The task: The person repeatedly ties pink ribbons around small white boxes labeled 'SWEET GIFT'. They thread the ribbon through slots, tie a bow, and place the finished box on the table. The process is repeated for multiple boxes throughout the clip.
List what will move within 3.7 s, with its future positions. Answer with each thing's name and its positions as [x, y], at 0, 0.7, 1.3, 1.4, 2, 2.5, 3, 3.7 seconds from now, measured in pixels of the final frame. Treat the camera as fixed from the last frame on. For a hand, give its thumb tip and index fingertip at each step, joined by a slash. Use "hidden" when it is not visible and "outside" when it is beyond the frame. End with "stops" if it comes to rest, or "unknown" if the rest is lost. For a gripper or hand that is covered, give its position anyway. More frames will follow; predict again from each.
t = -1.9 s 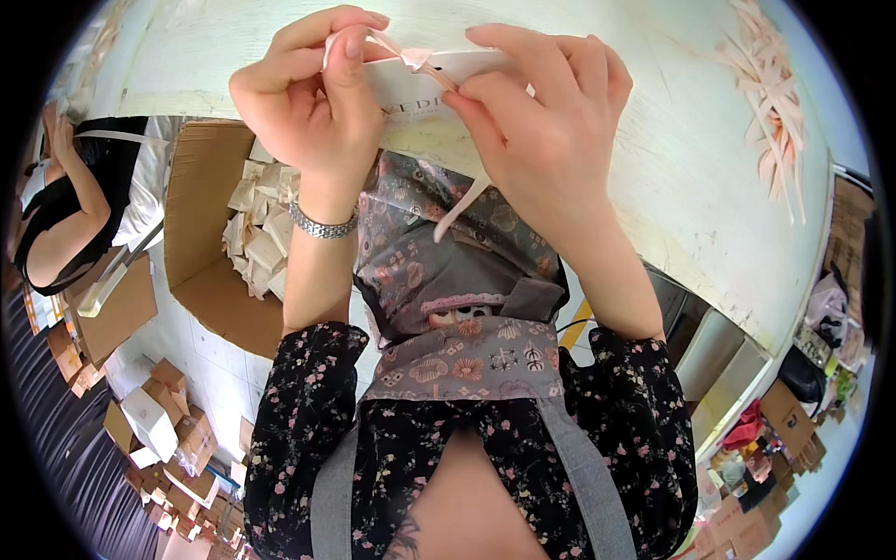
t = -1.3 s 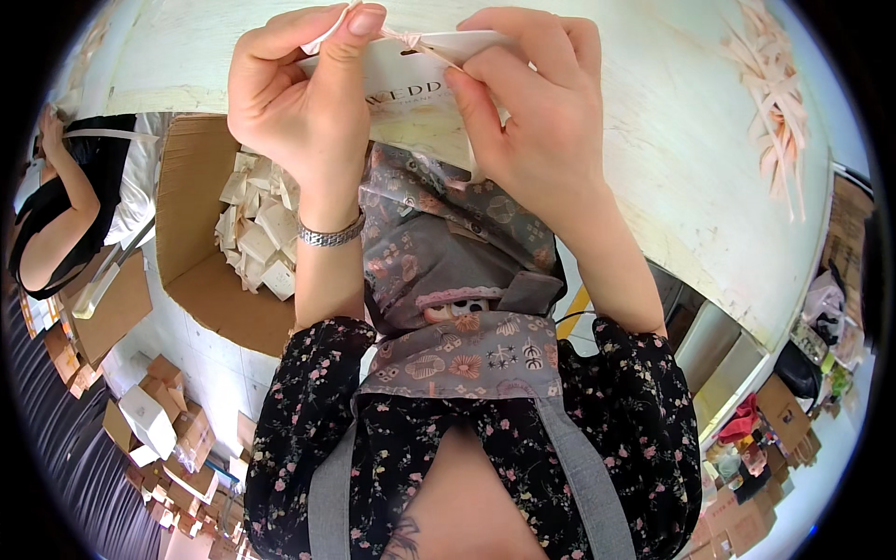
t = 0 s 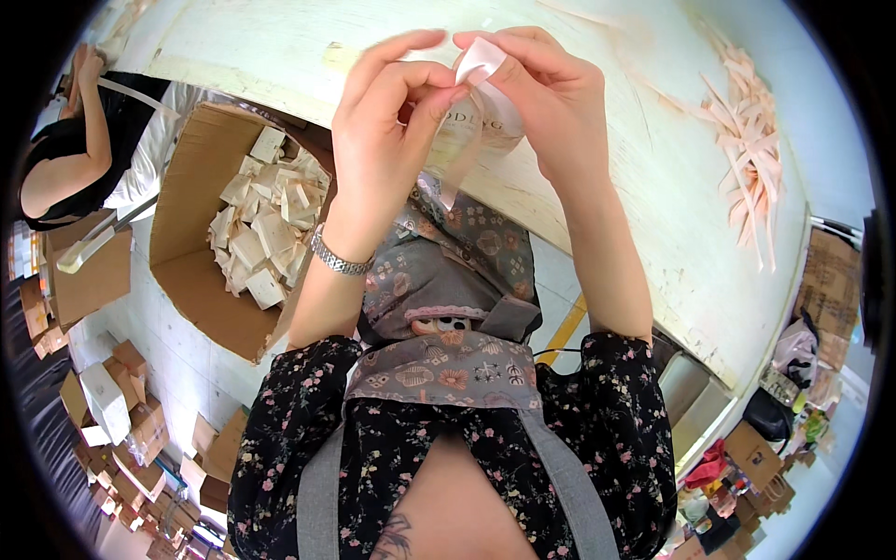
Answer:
white gift box: [479, 118] [509, 125] [518, 87] [521, 83] [479, 91] [459, 111] [474, 117] [472, 113]
pink satin ribbon: [476, 67] [501, 92] [494, 74] [494, 72] [481, 52] [481, 82] [487, 82] [478, 83]
left hand: [456, 83]/[447, 74] [474, 98]/[460, 73] [477, 66]/[491, 48] [462, 61]/[481, 50] [459, 59]/[452, 24] [457, 85]/[463, 53] [468, 77]/[471, 64] [435, 68]/[424, 58]
right hand: [478, 59]/[465, 39] [508, 73]/[511, 62] [478, 109]/[494, 98] [483, 105]/[485, 103] [482, 62]/[484, 37] [484, 78]/[494, 74] [498, 95]/[511, 91] [518, 91]/[534, 92]

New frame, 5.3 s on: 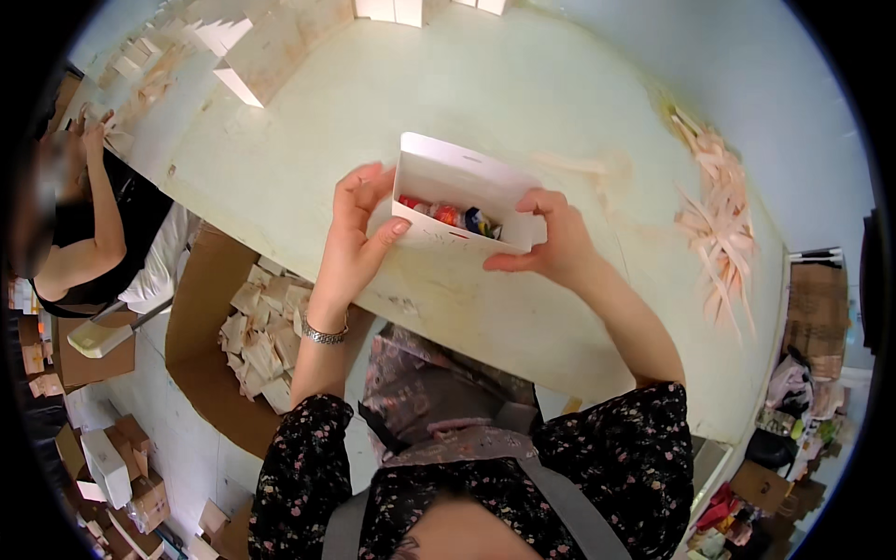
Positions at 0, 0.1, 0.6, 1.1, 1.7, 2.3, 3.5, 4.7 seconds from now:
white gift box: [462, 199] [466, 234] [472, 274] [479, 290] [493, 325] [450, 265] [445, 303] [505, 315]
pink satin ribbon: [574, 165] [574, 165] [574, 165] [574, 165] [576, 157] [506, 329] [423, 303] [503, 326]
left hand: [404, 222]/[383, 171] [415, 256]/[397, 210] [421, 259]/[418, 258] [436, 246]/[438, 236] [458, 319]/[456, 310] [436, 283]/[433, 245] [283, 263]/[332, 215] [474, 289]/[496, 282]
right hand: [491, 261]/[522, 211] [505, 293]/[537, 244] [520, 271]/[530, 249] [524, 263]/[512, 250] [544, 145]/[546, 127] [469, 275]/[470, 255] [423, 307]/[431, 240] [530, 255]/[496, 237]

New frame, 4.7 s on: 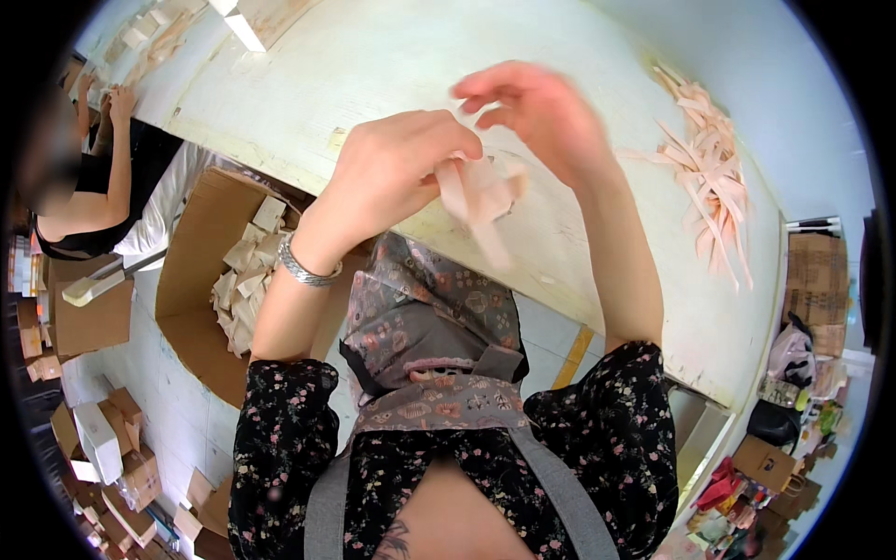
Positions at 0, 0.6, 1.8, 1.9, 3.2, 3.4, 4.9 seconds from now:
white gift box: [476, 189] [447, 160] [458, 203] [454, 201] [444, 202] [440, 200] [431, 195]
pink satin ribbon: [473, 196] [421, 143] [464, 183] [465, 183] [452, 181] [447, 177] [413, 180]
left hand: [443, 164]/[464, 151] [421, 163]/[414, 150] [427, 181]/[444, 161] [424, 177]/[447, 154] [424, 162]/[419, 156] [421, 158]/[414, 151] [410, 199]/[417, 191]
right hand: [492, 113]/[459, 97] [464, 77]/[467, 72] [500, 200]/[494, 191] [498, 200]/[494, 195] [459, 201]/[476, 202] [457, 202]/[475, 203] [439, 161]/[432, 154]

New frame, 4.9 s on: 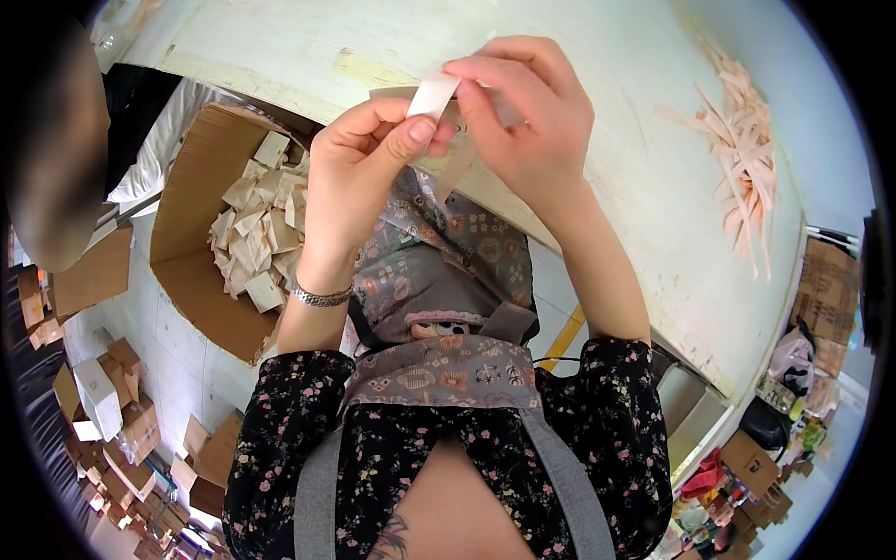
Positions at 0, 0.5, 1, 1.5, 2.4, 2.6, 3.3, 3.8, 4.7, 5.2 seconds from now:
white gift box: [455, 119] [486, 124] [498, 124] [513, 99] [471, 110] [471, 115] [484, 122] [452, 100] hidden hidden
pink satin ribbon: [435, 95] [467, 79] [490, 94] [492, 85] [481, 83] [486, 85] [490, 90] [446, 68] hidden hidden
white gift box: hidden hidden hidden hidden hidden hidden hidden hidden [332, 1] [483, 89]
left hand: [428, 121]/[438, 113] [450, 90]/[434, 70] [465, 95]/[457, 42] [462, 72]/[487, 51] [471, 79]/[475, 52] [475, 76]/[477, 65] [438, 74]/[420, 70] [378, 62]/[367, 59] [270, 42]/[235, 21] [425, 84]/[408, 50]
right hand: [467, 80]/[460, 70] [502, 111]/[514, 103] [495, 49]/[507, 46] [481, 123]/[486, 110] [492, 84]/[495, 77] [490, 84]/[498, 69] [547, 94]/[550, 90] [513, 70]/[509, 66] [362, 38]/outside [534, 105]/[553, 75]

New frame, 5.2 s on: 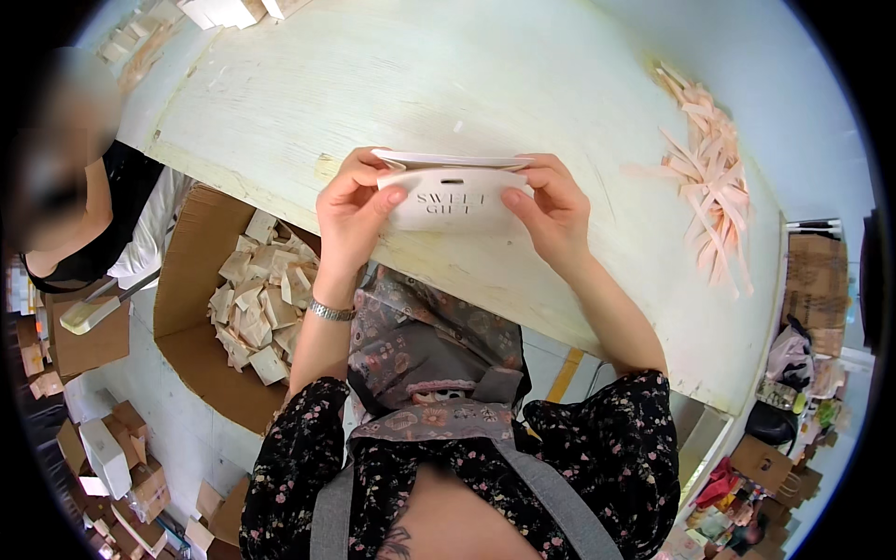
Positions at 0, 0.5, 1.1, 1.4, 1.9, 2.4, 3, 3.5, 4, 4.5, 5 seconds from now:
white gift box: [452, 192] [467, 206] [481, 232] [472, 223] [480, 213] [483, 215] [474, 230] [430, 232] [437, 259] [461, 202] [490, 228]
pink satin ribbon: hidden hidden [680, 165] [631, 202] [504, 241] [496, 246] [489, 260] [400, 193] [425, 192] [497, 136] [468, 230]
left hand: [402, 191]/[384, 162] [418, 165]/[420, 156] [443, 239]/[456, 203] [456, 239]/[461, 199] [464, 229]/[469, 192] [466, 231]/[477, 192] [455, 209]/[466, 190] [348, 166]/[363, 173] [279, 114]/[309, 86] [479, 166]/[467, 147] [471, 197]/[492, 183]
right hand: [498, 199]/[512, 169] [511, 177]/[500, 160] [624, 155]/[620, 139] [581, 185]/[583, 183] [495, 233]/[498, 239] [483, 218]/[485, 228] [479, 221]/[481, 199] [439, 235]/[428, 214] [439, 215]/[440, 167] [509, 91]/[489, 91] [538, 181]/[499, 161]

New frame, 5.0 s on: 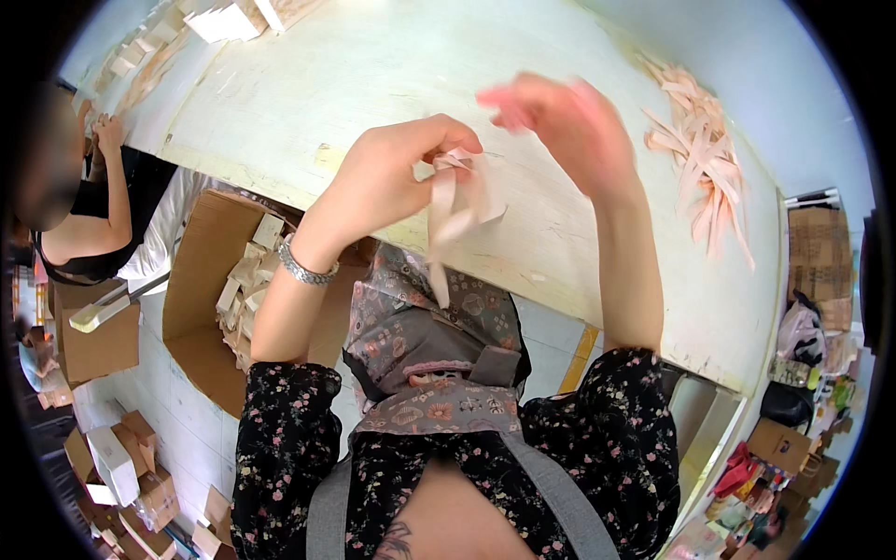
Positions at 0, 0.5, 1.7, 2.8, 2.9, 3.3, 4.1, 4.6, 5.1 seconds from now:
white gift box: [469, 193] [444, 178] [446, 192] [446, 187] [443, 188] [435, 185] [414, 192] [434, 185] [453, 188]
pink satin ribbon: [448, 196] [421, 149] [447, 187] [445, 162] [446, 166] [450, 167] [430, 187] [441, 167] [449, 154]
left hand: [450, 166]/[467, 149] [414, 147]/[416, 135] [406, 196]/[401, 170] [418, 162]/[415, 159] [412, 160]/[405, 155] [384, 137]/[369, 135] [421, 202]/[414, 187] [434, 190]/[434, 177] [435, 160]/[433, 152]
right hand: [502, 134]/[466, 121] [452, 123]/[449, 118] [497, 203]/[491, 178] [459, 186]/[476, 184] [460, 185]/[476, 185] [464, 186]/[476, 187] [440, 167]/[429, 165] [449, 149]/[441, 135] [457, 144]/[453, 128]

